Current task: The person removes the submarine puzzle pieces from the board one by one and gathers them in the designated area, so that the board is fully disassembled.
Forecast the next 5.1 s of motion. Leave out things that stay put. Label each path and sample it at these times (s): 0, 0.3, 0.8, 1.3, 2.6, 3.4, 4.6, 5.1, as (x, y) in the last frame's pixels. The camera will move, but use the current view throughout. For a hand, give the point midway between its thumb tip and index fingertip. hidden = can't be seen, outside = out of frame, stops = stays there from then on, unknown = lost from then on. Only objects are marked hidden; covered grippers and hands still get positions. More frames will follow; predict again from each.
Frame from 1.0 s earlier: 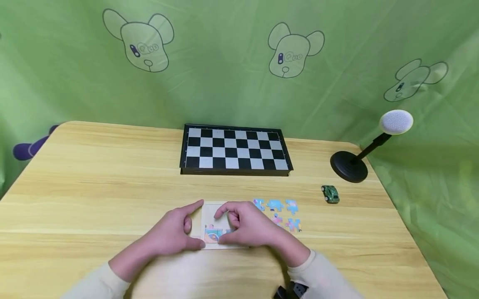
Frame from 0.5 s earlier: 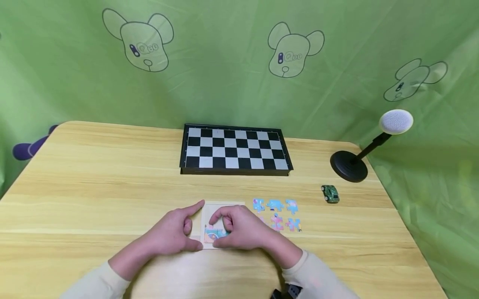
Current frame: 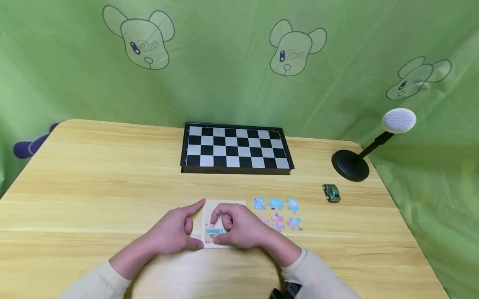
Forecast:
orange and blue jigsaw piece: (211, 233) (212, 231) (213, 230) (214, 227) (263, 246) (261, 245) hidden hidden
right hand: (225, 231) (226, 222) (225, 230) (227, 229) (273, 248) (275, 248) (237, 233) (236, 233)

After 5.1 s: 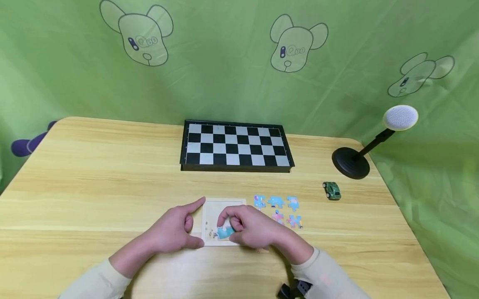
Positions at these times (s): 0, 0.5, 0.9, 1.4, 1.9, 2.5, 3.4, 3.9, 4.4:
turquoise jigsaw piece: (225, 233) (223, 235) (223, 237) (248, 238) (273, 240) (281, 242) hidden hidden hidden
right hand: (236, 231) (235, 232) (239, 238) (262, 239) (286, 241) (294, 243) (254, 232) (249, 229) (247, 230)

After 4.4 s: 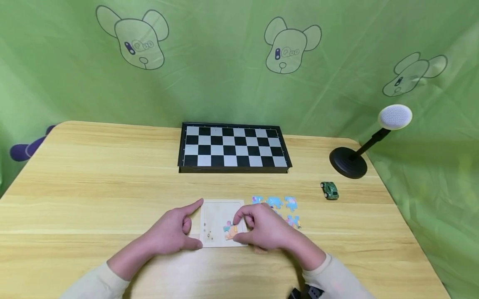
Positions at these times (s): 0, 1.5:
orange and pink jigsaw piece: (231, 231) (294, 237)
right hand: (245, 231) (307, 236)

